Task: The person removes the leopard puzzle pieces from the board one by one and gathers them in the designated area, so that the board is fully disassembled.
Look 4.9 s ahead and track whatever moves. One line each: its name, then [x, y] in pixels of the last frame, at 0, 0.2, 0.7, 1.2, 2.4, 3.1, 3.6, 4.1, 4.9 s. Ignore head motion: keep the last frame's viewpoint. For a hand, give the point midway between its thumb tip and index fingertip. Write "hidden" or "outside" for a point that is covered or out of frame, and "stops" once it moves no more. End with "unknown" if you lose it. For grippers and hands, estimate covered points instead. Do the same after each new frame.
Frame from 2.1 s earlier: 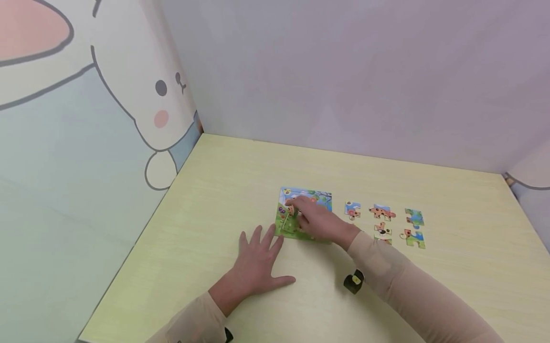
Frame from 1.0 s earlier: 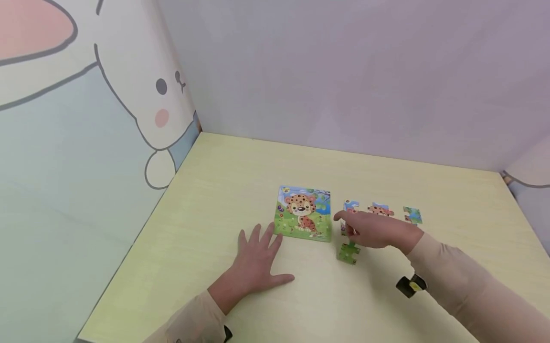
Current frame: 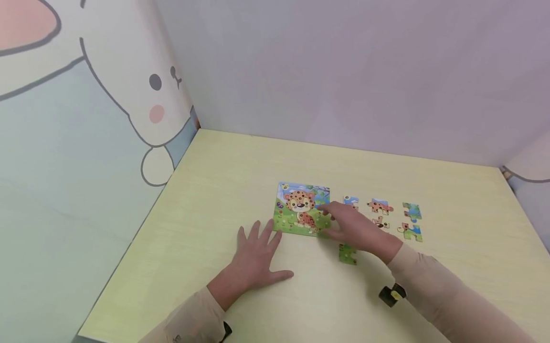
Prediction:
puzzle piece with leopard body: [303, 223] [303, 223] [302, 221] [302, 220] [306, 219] [376, 237] [383, 253] [388, 254] [388, 254]
right hand: [322, 222] [307, 223] [298, 223] [298, 224] [305, 216] [375, 236] [387, 252] [391, 241] [317, 223]

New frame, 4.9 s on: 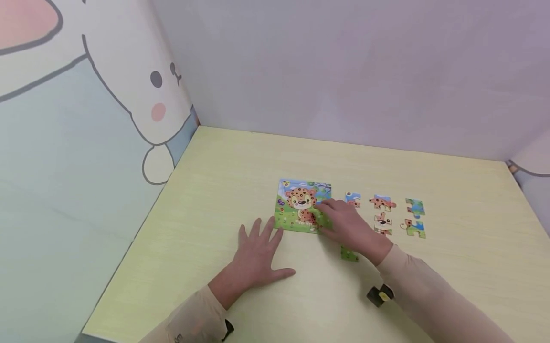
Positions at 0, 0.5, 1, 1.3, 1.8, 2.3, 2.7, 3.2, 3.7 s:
green corner puzzle piece with orange patch: [321, 220] [318, 222] [319, 221] [319, 218] [320, 217] [340, 220] [380, 233] [420, 254] [420, 255]
right hand: [319, 220] [315, 222] [314, 219] [315, 216] [316, 215] [336, 222] [376, 238] [417, 261] [418, 263]

